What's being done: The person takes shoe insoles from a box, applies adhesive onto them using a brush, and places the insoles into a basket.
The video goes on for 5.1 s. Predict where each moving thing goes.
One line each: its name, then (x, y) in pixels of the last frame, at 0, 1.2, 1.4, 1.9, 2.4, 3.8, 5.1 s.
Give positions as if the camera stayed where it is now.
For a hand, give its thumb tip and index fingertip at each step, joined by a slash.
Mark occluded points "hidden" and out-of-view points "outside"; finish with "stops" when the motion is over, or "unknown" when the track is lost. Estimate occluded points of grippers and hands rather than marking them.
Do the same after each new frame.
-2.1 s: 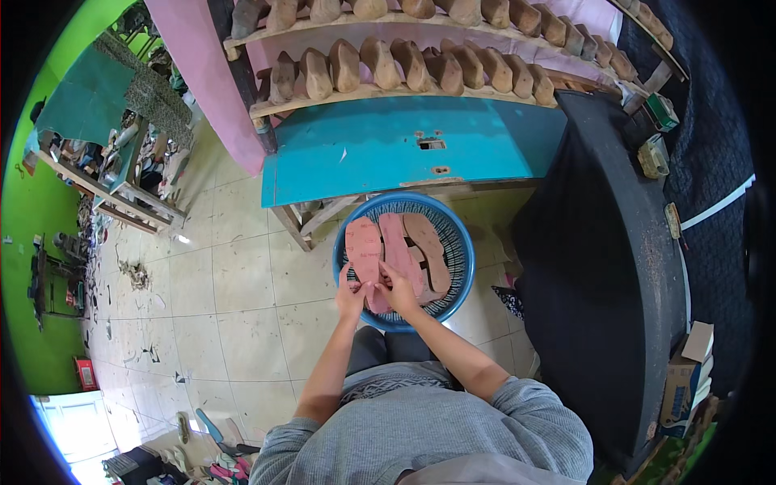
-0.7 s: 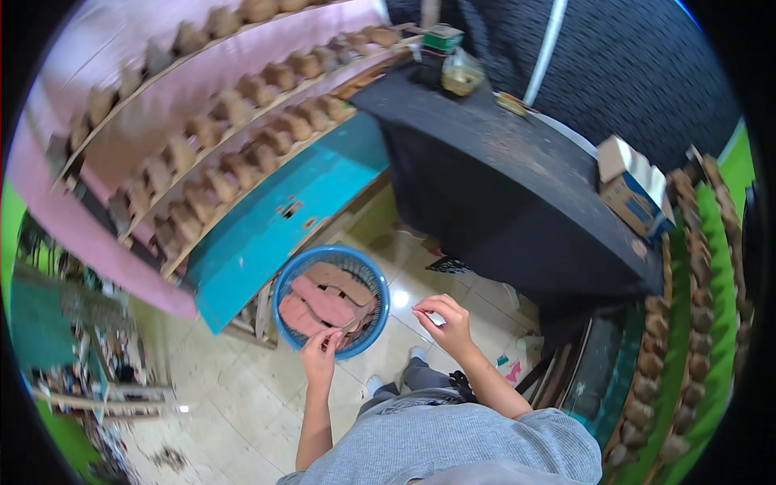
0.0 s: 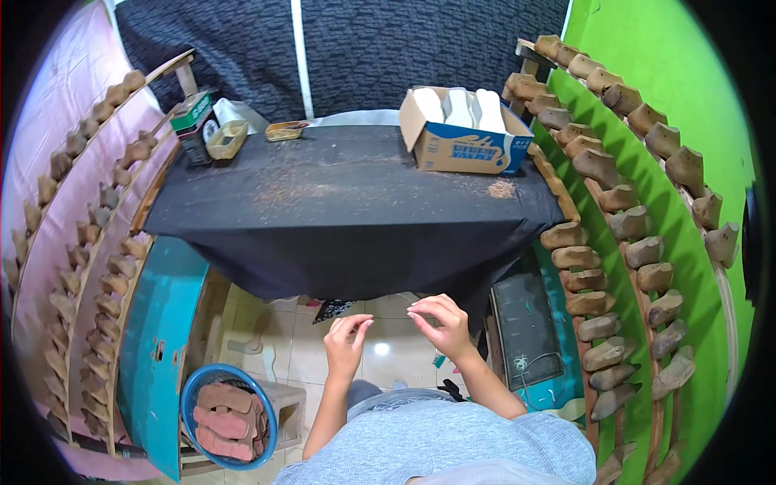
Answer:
left hand: (366, 321)/(365, 318) (458, 129)/(457, 119) (468, 141)/(454, 124) (467, 145)/(451, 125) (462, 145)/(450, 121) (463, 139)/(444, 134) (460, 135)/(445, 130)
right hand: (414, 313)/(415, 309) (474, 120)/(472, 113) (472, 130)/(473, 124) (469, 136)/(472, 130) (467, 136)/(473, 127) (466, 136)/(469, 129) (465, 132)/(468, 133)

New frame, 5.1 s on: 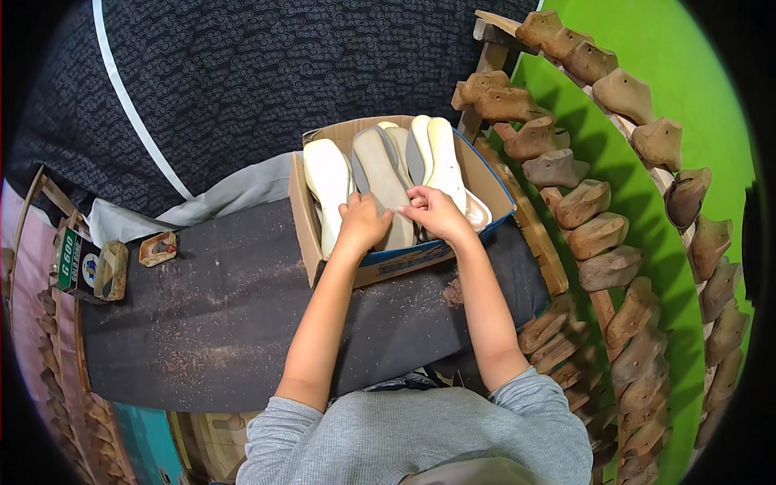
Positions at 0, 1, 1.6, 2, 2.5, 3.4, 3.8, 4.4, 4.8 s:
pink printed insole with beige back: (384, 186) (259, 299) (210, 357) (172, 349) (151, 347) (149, 342) (151, 339) stops
glue brush with red-tipped handle: (164, 246) (164, 246) (164, 246) (164, 246) (164, 246) (162, 243) (158, 237) stops
left hand: (393, 214)/(369, 198) (282, 308)/(257, 292) (194, 367)/(189, 350) (175, 351)/(174, 338) (151, 347)/(154, 335) (130, 344)/(149, 324) (133, 340)/(153, 322) unknown
right hand: (400, 209)/(406, 198) (365, 280)/(367, 281) (254, 357)/(250, 337) (186, 343)/(197, 342) (167, 329)/(175, 334) (171, 232)/(177, 230) (166, 224)/(170, 226) (170, 215)/(177, 215) (160, 220)/(168, 217)

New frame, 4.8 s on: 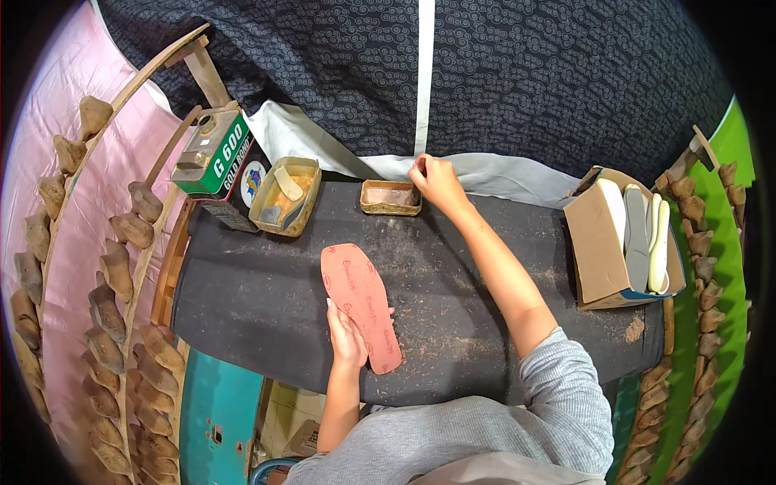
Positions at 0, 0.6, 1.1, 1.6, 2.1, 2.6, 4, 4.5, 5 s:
pink printed insole with beige back: (361, 307) (359, 307) (368, 307) (386, 325) (385, 340) (379, 341) (363, 335) stops
glue brush with red-tipped handle: (417, 183) (412, 179) (442, 221) (441, 311) (447, 343) (436, 352) (396, 340) (389, 358) (399, 354)
left hand: (327, 299)/(360, 283) (325, 300)/(357, 283) (331, 300)/(367, 281) (342, 319)/(381, 292) (342, 334)/(381, 307) (336, 334)/(373, 306) (318, 326)/(373, 310) (320, 324)/(371, 308) (325, 319)/(375, 307)
right hand: (411, 167)/(417, 168) (414, 168)/(419, 170) (497, 207)/(482, 207) (466, 328)/(469, 293) (475, 344)/(480, 314) (450, 370)/(461, 328) (396, 349)/(397, 341) (395, 361)/(394, 357) (401, 352)/(404, 342)

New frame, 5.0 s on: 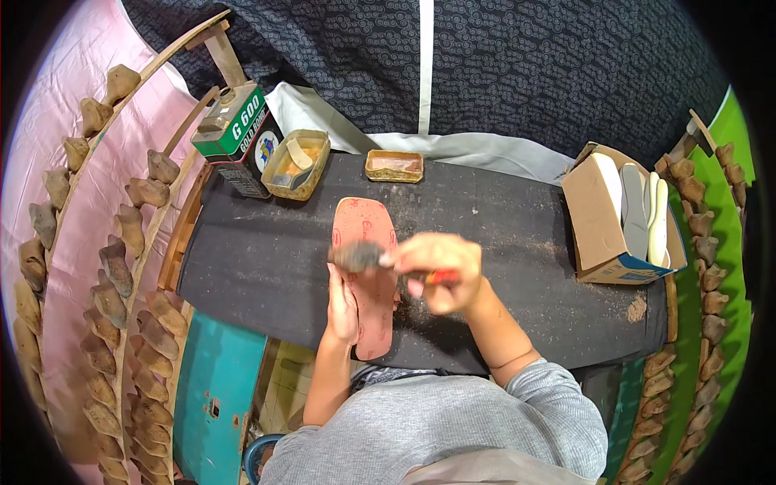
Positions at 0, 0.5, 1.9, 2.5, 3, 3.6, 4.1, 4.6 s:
pink printed insole with beige back: (367, 279) (355, 270) (357, 272) (348, 273) stops
glue brush with red-tipped handle: (393, 263) (386, 265) (414, 231) (433, 195) (402, 157) (416, 154) stops
left hand: (328, 262)/(376, 253) (312, 257)/(352, 238) (306, 260)/(368, 245) (301, 264)/(366, 256) (309, 264)/(367, 255) (311, 258)/(364, 251) stops
right hand: (398, 277)/(400, 264) (390, 293)/(390, 277) (414, 253)/(418, 246) (440, 203)/(442, 194) (405, 153)/(407, 150) (418, 146)/(419, 146) (419, 150)/(422, 145) (413, 148)/(415, 143)

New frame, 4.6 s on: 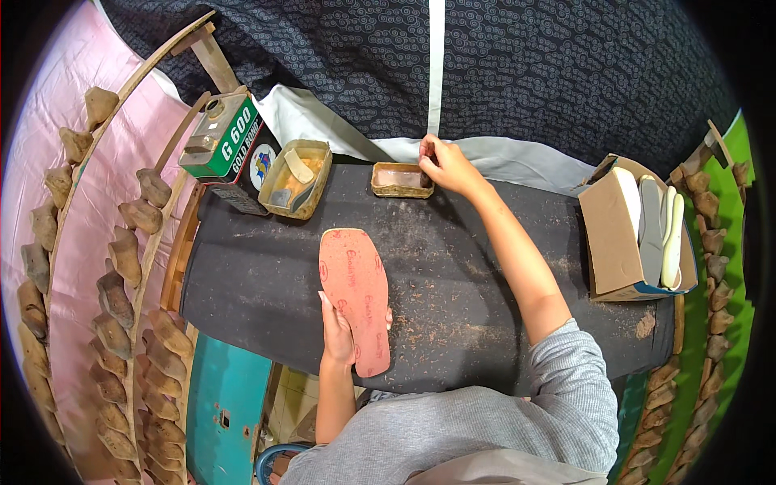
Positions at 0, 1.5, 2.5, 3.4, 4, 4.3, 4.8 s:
pink printed insole with beige back: (358, 301) (347, 312) (336, 302) (317, 292) (308, 289) (298, 288) (339, 292)
glue brush with red-tipped handle: (426, 167) (412, 331) (405, 372) (402, 376) (412, 376) (412, 380) (420, 363)
left hand: (317, 292)/(371, 282) (292, 313)/(341, 272) (289, 308)/(335, 271) (267, 301)/(322, 260) (253, 307)/(298, 255) (248, 307)/(285, 253) (289, 296)/(337, 258)
right hand: (422, 161)/(424, 155) (420, 362)/(429, 341) (412, 392)/(411, 381) (412, 390)/(405, 385) (421, 392)/(415, 386) (419, 395)/(413, 390) (426, 384)/(421, 374)

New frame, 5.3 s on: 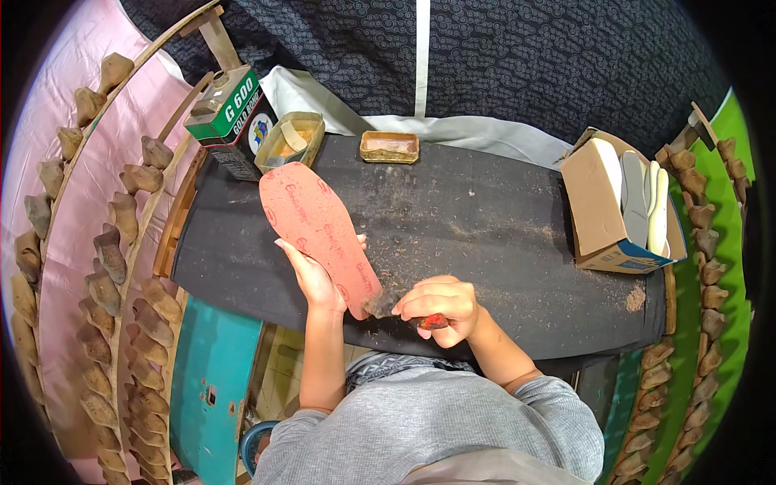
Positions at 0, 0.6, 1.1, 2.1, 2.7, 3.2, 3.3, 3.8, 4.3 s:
pink printed insole with beige back: (321, 240) (308, 236) (345, 243) (369, 255) (370, 261) (343, 247) (334, 245) (325, 241) (310, 235)
glue brush with red-tipped handle: (405, 312) (409, 307) (416, 273) (393, 244) (395, 245) (380, 278) (384, 296) (394, 303) (398, 303)
left hand: (275, 242)/(319, 214) (260, 239)/(304, 207) (289, 241)/(327, 212) (321, 240)/(363, 220) (322, 245)/(358, 224) (290, 242)/(337, 218) (288, 240)/(336, 218) (278, 241)/(325, 213) (265, 238)/(301, 206)
right hand: (412, 320)/(405, 312) (417, 321)/(411, 311) (417, 298)/(419, 281) (402, 280)/(401, 262) (398, 281)/(398, 261) (390, 306)/(385, 294) (393, 318)/(386, 307) (405, 321)/(397, 310) (410, 313)/(400, 307)

